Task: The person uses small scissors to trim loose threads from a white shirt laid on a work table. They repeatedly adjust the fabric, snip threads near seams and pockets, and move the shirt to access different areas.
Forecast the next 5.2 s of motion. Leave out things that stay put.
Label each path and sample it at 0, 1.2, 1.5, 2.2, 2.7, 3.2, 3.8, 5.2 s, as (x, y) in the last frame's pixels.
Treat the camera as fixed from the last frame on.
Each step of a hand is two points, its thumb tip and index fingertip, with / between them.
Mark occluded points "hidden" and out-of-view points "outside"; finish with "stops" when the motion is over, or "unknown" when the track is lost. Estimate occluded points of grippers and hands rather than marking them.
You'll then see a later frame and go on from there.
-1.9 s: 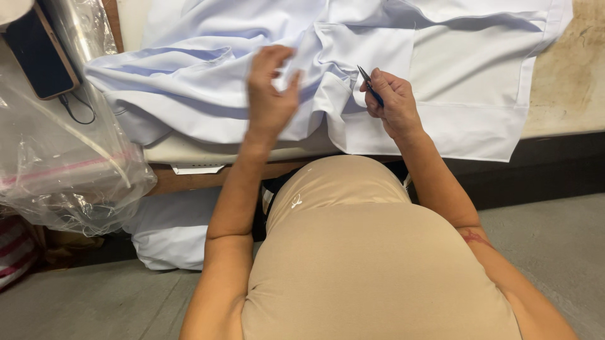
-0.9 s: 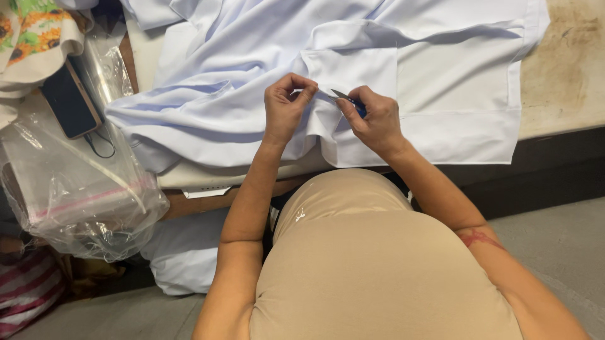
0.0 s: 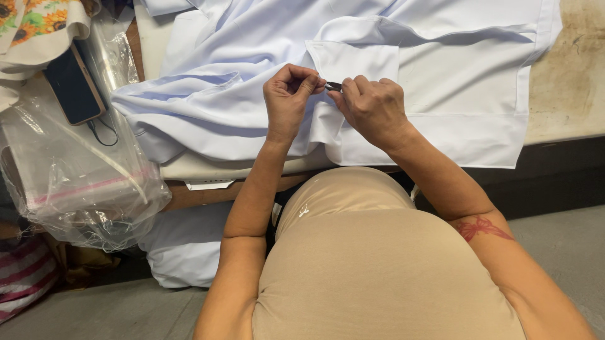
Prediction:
small blue thread scissors: (337, 88) (354, 111) (418, 79) (353, 84) (378, 107) (364, 101) (366, 105) (379, 108)
left hand: (315, 73)/(316, 76) (320, 80)/(299, 50) (310, 89)/(294, 55) (315, 90)/(326, 82) (347, 103)/(346, 93) (339, 98)/(342, 91) (339, 102)/(346, 95) (346, 105)/(352, 99)
right hand: (330, 94)/(351, 97) (351, 111)/(347, 107) (404, 78)/(404, 81) (340, 85)/(343, 79) (352, 93)/(363, 100) (362, 101)/(360, 104) (358, 105)/(370, 102) (365, 102)/(372, 101)

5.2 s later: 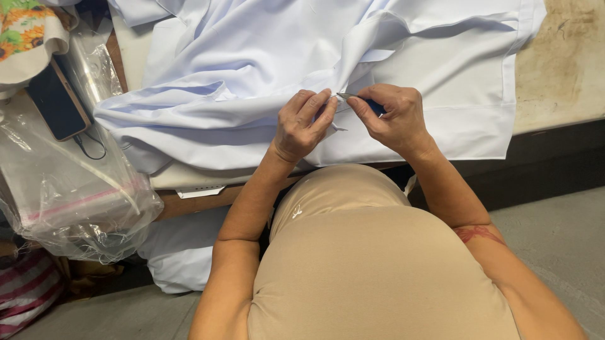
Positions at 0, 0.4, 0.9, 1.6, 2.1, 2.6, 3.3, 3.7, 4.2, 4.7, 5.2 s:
white shirt: (326, 68) (327, 74) (358, 40) (338, 41) (311, 56) (321, 40) (359, 14) (330, 24) (325, 27) stops
small blue thread scissors: (364, 104) (416, 60) (377, 85) (368, 84) (401, 74) (402, 73) (431, 62) (405, 64) (364, 53) (358, 69) (356, 69)
left hand: (331, 103)/(336, 97) (288, 86)/(274, 64) (301, 116)/(303, 80) (300, 102)/(304, 70) (240, 103)/(240, 67) (325, 54)/(316, 36) (311, 53)/(318, 41) (318, 29)/(331, 22) (341, 57)/(356, 17) (344, 75)/(362, 36) (345, 79)/(368, 41)
right hand: (350, 99)/(357, 98) (414, 61)/(406, 71) (371, 90)/(378, 86) (360, 86)/(357, 82) (388, 69)/(388, 68) (388, 78)/(389, 80) (414, 67)/(413, 71) (393, 68)/(393, 69) (371, 43)/(358, 63) (360, 59)/(352, 79) (360, 60)/(355, 80)

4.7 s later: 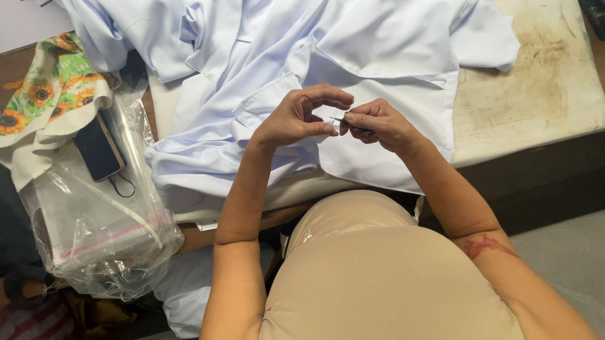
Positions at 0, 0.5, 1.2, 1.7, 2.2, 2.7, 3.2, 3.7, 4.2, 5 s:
white shirt: (317, 87) (317, 88) (310, 94) (307, 97) (307, 102) (301, 106) stops
small blue thread scissors: (350, 124) (348, 123) (369, 107) (332, 129) (325, 137) (348, 112) (348, 136) (339, 138) (382, 117) (386, 126)
left hand: (336, 131)/(350, 98) (337, 134)/(355, 102) (239, 96)/(206, 64) (281, 161)/(292, 155) (307, 165)/(306, 160) (321, 147)/(325, 141) (325, 150)/(328, 125) (324, 155)/(331, 127) (274, 165)/(276, 130) (206, 115)/(228, 111)
right hand: (350, 116)/(345, 132) (350, 116)/(348, 133) (362, 106)/(359, 115) (324, 143)/(321, 131) (321, 147)/(324, 139) (336, 128)/(338, 131) (353, 126)/(351, 148) (339, 133)/(344, 154) (370, 119)/(381, 124) (375, 130)/(385, 127)

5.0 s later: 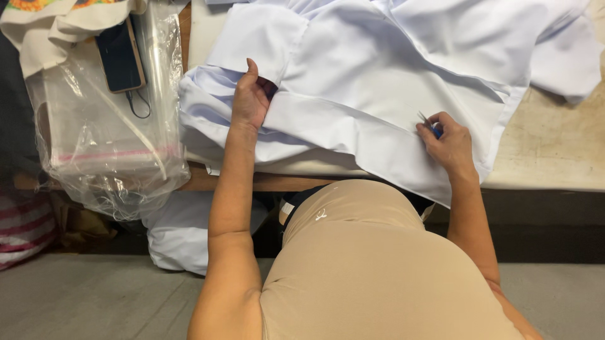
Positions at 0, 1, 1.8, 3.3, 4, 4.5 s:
white shirt: (354, 76) (361, 75) (360, 98) (372, 99) stops
small blue thread scissors: (431, 126) (456, 143) (474, 131) (457, 38) (399, 78) (398, 76)
left hand: (249, 59)/(271, 61) (339, 61)/(333, 14) (373, 85)/(381, 45) (404, 66)/(403, 66) (382, 56)/(378, 63) (382, 53)/(378, 62)
right hand: (419, 126)/(429, 126) (445, 151)/(459, 151) (459, 124)/(468, 109) (445, 37)/(450, 31) (390, 74)/(398, 77) (391, 72)/(400, 75)

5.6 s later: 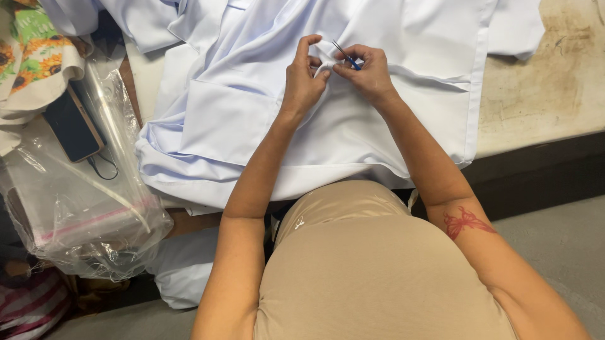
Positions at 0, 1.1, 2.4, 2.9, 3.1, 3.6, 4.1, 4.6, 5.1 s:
white shirt: (321, 93) (315, 94) (313, 95) (321, 99) (317, 93) (321, 106) (340, 92) stops
small blue thread scissors: (347, 57) (360, 54) (353, 81) (358, 79) (393, 80) (406, 94) (506, 114) (494, 106) (496, 113)
left hand: (330, 73)/(320, 43) (336, 80)/(331, 76) (329, 75)/(335, 57) (295, 100)/(292, 70) (268, 119)/(226, 84) (212, 56)/(209, 58) (187, 143)/(154, 137) (245, 125)/(226, 112) (295, 87)/(286, 86)
right hand: (334, 67)/(336, 60) (345, 59)/(347, 66) (343, 78)/(351, 88) (359, 87)/(361, 70) (398, 83)/(388, 73) (405, 90)/(404, 83) (502, 108)/(501, 114) (478, 105)/(494, 108) (487, 109)/(491, 117)

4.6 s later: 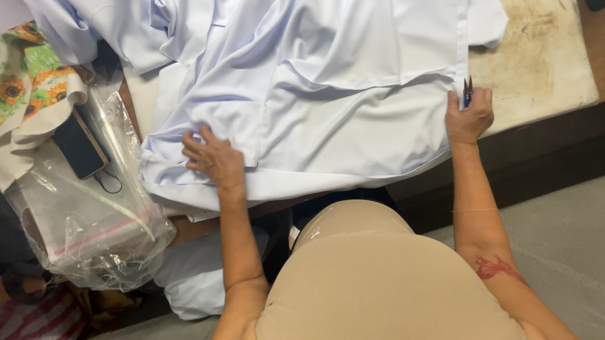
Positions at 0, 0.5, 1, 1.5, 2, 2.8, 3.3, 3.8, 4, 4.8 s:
white shirt: (317, 99) (320, 98) (304, 97) (287, 96) (271, 107) stops
small blue thread scissors: (467, 93) (470, 100) (449, 87) (428, 73) (414, 53) (400, 46) (405, 83) (399, 83) (427, 73) (412, 103)
left hand: (230, 139)/(210, 129) (274, 96)/(266, 96) (256, 89)/(239, 60) (349, 130)/(339, 104) (391, 123)/(381, 83) (383, 78)/(382, 78) (381, 74)/(379, 79) (387, 75)/(384, 80) (410, 121)/(412, 117) (386, 104)/(390, 100)

